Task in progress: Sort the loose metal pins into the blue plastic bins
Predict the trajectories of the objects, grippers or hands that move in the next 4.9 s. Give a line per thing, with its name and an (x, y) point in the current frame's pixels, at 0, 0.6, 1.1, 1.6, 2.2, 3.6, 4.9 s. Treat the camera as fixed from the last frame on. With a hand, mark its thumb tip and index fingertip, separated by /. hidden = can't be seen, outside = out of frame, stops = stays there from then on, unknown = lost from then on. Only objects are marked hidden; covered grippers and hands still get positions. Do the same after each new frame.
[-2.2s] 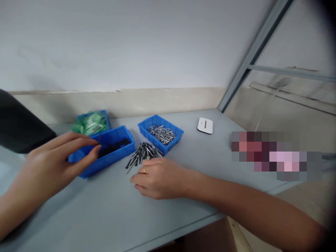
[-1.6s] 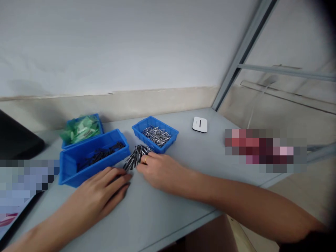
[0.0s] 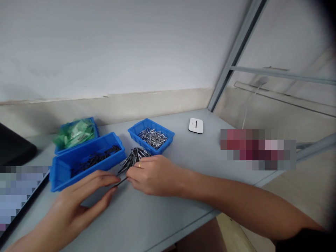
dark metal pin: (121, 181) (121, 180) (120, 189) (118, 189) (115, 188) hidden hidden
left hand: (112, 192)/(116, 185) (113, 188)/(117, 181) (116, 193)/(119, 192) (117, 185)/(120, 188) (121, 199)/(122, 199) unknown
right hand: (128, 177)/(136, 179) (125, 180)/(134, 182) (125, 189)/(134, 188) (129, 182)/(118, 187) (122, 192)/(126, 193) (128, 182)/(132, 189) (124, 187)/(120, 188)

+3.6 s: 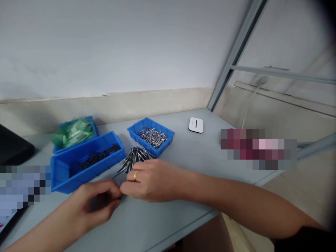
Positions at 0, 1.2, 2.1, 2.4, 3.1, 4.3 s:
dark metal pin: hidden hidden hidden (122, 194) (115, 187) (112, 187)
right hand: (128, 181)/(132, 189) (124, 186)/(120, 188) (124, 186)/(111, 186) (125, 186)/(128, 188) (119, 191)/(128, 186) (120, 193)/(127, 194)

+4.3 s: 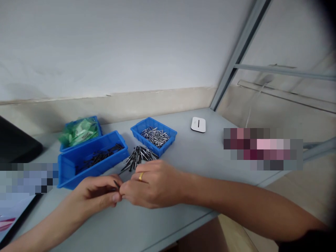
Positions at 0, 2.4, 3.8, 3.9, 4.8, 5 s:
silver metal pin: hidden hidden (128, 177) (124, 180) (115, 174) (119, 177)
right hand: (124, 191)/(131, 192) (137, 179)/(137, 176) (133, 178)/(140, 178) (131, 179)/(139, 179) (126, 185)/(119, 174) (126, 181)/(112, 171)

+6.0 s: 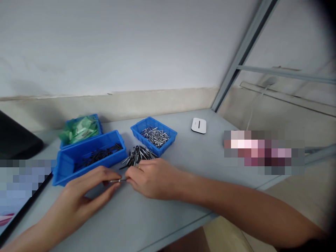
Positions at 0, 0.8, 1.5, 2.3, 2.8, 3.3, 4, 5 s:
silver metal pin: (118, 181) (122, 180) (114, 181) (121, 177) (115, 182) (121, 187) (117, 180) (105, 150)
left hand: (117, 184)/(121, 183) (118, 183)/(119, 188) (117, 181)/(114, 184) (120, 179)/(117, 181) (116, 179)/(117, 184) (121, 188)/(120, 193) (118, 184)/(117, 189) (92, 160)/(88, 157)
right hand: (128, 179)/(134, 178) (126, 178)/(133, 180) (122, 186)/(130, 183) (120, 186)/(132, 179) (119, 195)/(135, 188) (126, 185)/(128, 184) (127, 176)/(120, 172) (128, 175)/(134, 172)

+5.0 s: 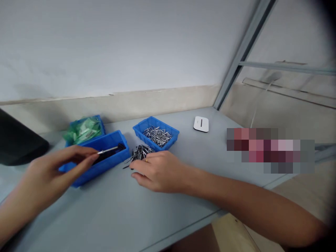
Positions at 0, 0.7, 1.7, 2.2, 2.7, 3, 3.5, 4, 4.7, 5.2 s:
silver metal pin: (108, 150) (119, 167) hidden hidden hidden hidden hidden hidden hidden hidden
dark metal pin: hidden hidden (128, 171) (128, 175) (130, 180) (128, 181) (126, 189) (126, 185) (126, 179) (126, 176)
left hand: (96, 160)/(92, 157) (109, 174)/(114, 170) (119, 178)/(124, 177) (126, 182)/(127, 181) (128, 186)/(130, 187) (121, 188)/(122, 185) (126, 190)/(124, 193) (125, 183)/(124, 192) (123, 186)/(125, 184) (121, 182)/(122, 180)
right hand: (131, 175)/(137, 172) (128, 175)/(131, 168) (136, 186)/(141, 185) (136, 176)/(141, 176) (129, 185)/(138, 180) (126, 186)/(137, 180) (124, 199)/(140, 187) (130, 183)/(121, 180) (132, 178)/(140, 179) (130, 177)/(140, 177)

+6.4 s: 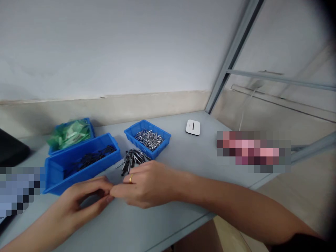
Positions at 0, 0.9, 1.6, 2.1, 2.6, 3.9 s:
dark metal pin: hidden hidden (112, 186) (118, 194) (117, 190) (112, 198)
left hand: (114, 191)/(115, 199) (112, 200)/(113, 203) (116, 193)/(112, 203) (115, 194)/(114, 203) (114, 191)/(112, 198) (111, 199)/(109, 206)
right hand: (121, 193)/(119, 193) (119, 193)/(124, 195) (117, 194)/(121, 190) (121, 189)/(129, 189) (125, 187)/(133, 188) (122, 189)/(114, 191)

